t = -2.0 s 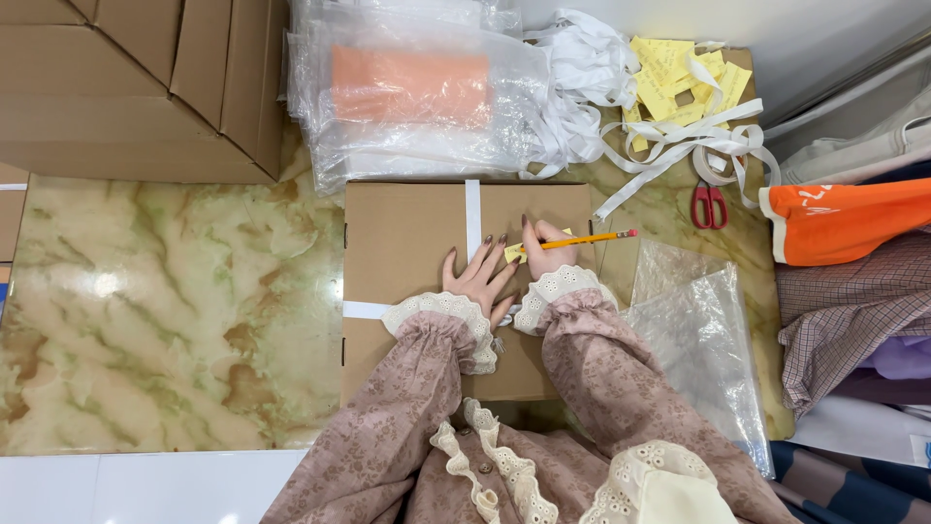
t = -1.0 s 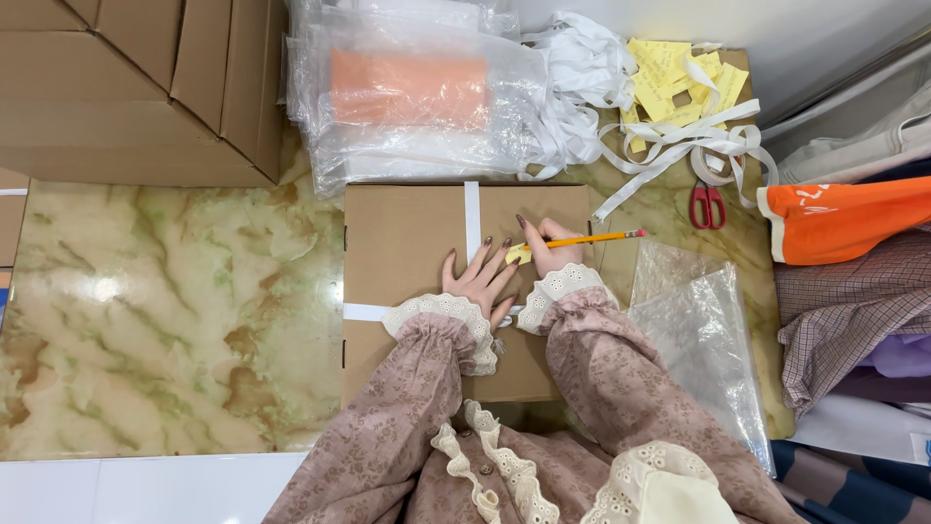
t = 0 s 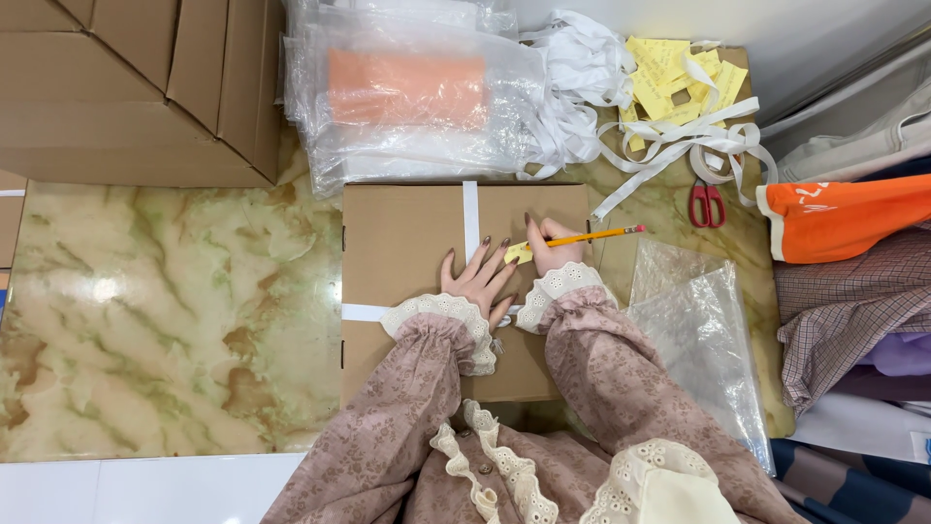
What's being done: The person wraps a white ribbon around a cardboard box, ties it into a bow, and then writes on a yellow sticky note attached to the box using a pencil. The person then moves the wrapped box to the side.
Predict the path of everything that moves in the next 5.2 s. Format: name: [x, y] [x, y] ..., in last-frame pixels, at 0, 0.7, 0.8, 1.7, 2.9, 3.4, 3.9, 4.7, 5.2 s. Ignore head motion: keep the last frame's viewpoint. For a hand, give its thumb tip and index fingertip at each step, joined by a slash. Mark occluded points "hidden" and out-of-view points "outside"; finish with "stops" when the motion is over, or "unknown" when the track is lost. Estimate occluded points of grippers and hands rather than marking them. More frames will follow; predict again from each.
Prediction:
right hand: [527, 222]/[537, 248] [531, 220]/[541, 249] [530, 220]/[541, 250] [538, 219]/[544, 251] [545, 218]/[551, 246] [539, 218]/[551, 241] [541, 218]/[551, 243] stops

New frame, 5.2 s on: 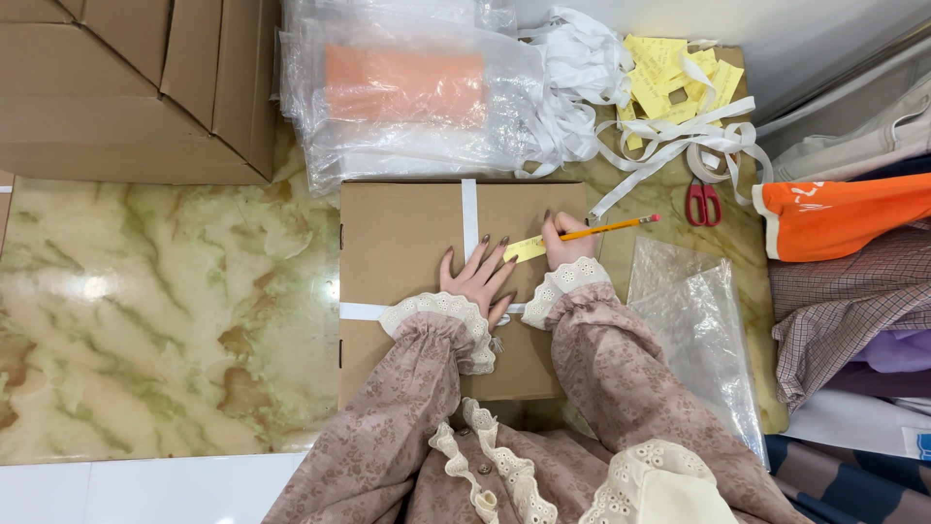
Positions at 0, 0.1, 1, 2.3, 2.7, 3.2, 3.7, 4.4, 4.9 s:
orange pencil with pink eraser: [602, 229] [604, 230] [609, 232] [612, 231] [612, 230] [614, 234] [615, 234] [630, 237] [584, 248]
right hand: [545, 216]/[553, 245] [543, 216]/[553, 244] [545, 215]/[556, 240] [553, 213]/[562, 240] [553, 211]/[563, 240] [556, 210]/[564, 239] [558, 210]/[566, 238] [561, 202]/[562, 227] [517, 233]/[527, 252]

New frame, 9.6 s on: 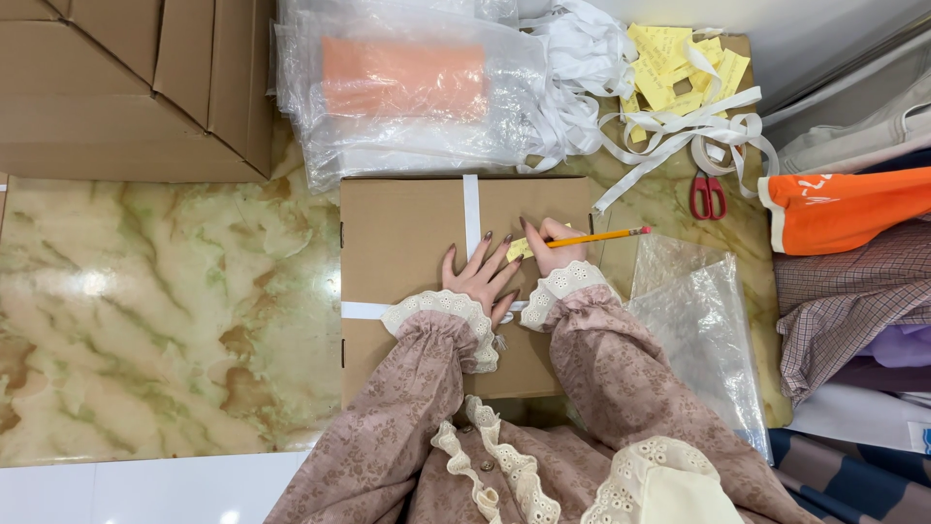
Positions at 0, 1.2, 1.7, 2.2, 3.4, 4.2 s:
orange pencil with pink eraser: [591, 239] [595, 237] [597, 238] [595, 236] [635, 200] [635, 200]
right hand: [525, 225]/[541, 249] [528, 224]/[543, 249] [530, 223]/[544, 247] [536, 221]/[548, 250] [623, 219]/[636, 217] [557, 254]/[557, 242]

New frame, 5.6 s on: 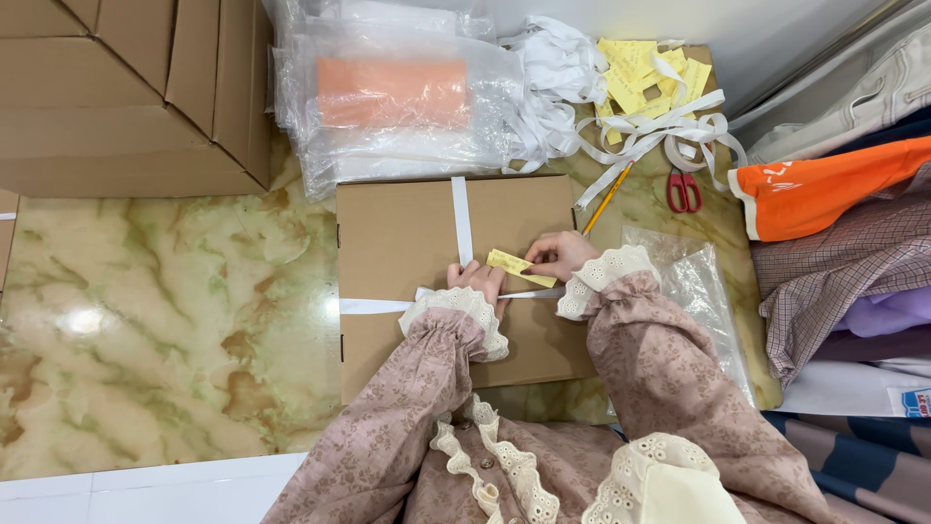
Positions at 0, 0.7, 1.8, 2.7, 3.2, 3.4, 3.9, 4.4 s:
yellow sticky note strip: [521, 268] [530, 291] [530, 285] [521, 296] [469, 336] [450, 358] [448, 368] [451, 414]
cardboard box tied with white ribbon: [464, 285] [464, 285] [464, 285] [467, 300] [411, 341] [392, 363] [391, 371] [391, 425]
left hand: [503, 304]/[497, 293] [506, 293]/[495, 299] [510, 305]/[505, 284] [376, 386]/[374, 345] [314, 423]/[307, 384] [297, 411]/[274, 389] [299, 464]/[290, 411] [302, 508]/[273, 477]
right hand: [529, 273]/[527, 264] [530, 288]/[525, 282] [551, 267]/[559, 235] [561, 306]/[568, 287] [512, 346]/[525, 319] [457, 379]/[510, 338] [482, 378]/[512, 346] [487, 415]/[514, 377]

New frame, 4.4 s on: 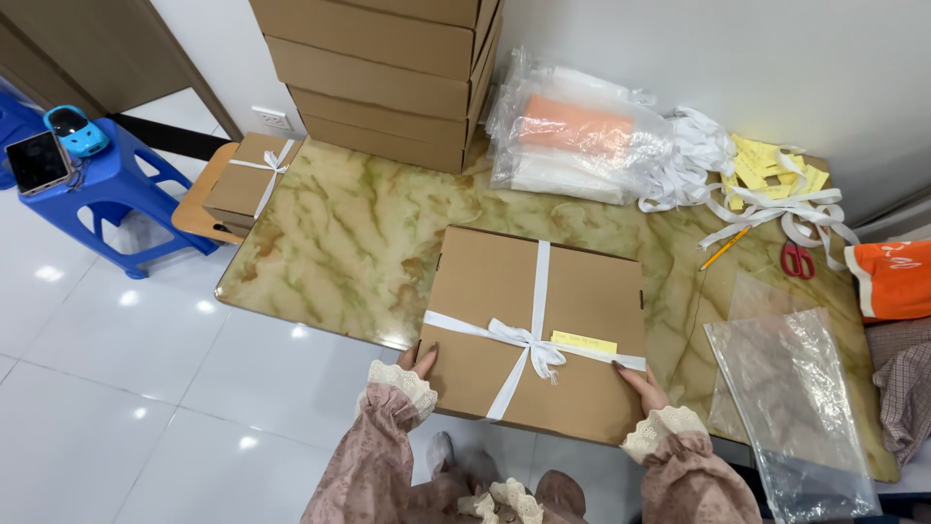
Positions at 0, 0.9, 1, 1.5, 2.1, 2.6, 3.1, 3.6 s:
yellow sticky note strip: [585, 342] [561, 373] [552, 380] [522, 400] [500, 387] [426, 310] [386, 200] [381, 196]
cardboard box tied with white ribbon: [535, 335] [509, 369] [499, 376] [469, 392] [446, 386] [375, 310] [343, 199] [343, 192]
left hand: [465, 361]/[432, 347] [414, 377]/[396, 375] [401, 378]/[387, 378] [358, 420]/[362, 382] [342, 382]/[333, 379] [284, 341]/[277, 318] [279, 249]/[271, 216] [262, 237]/[272, 201]
right hand: [606, 365]/[627, 354] [580, 405]/[604, 382] [570, 415]/[597, 391] [551, 438]/[569, 416] [505, 428]/[547, 399] [437, 337]/[485, 316] [364, 214]/[428, 206] [402, 214]/[441, 206]

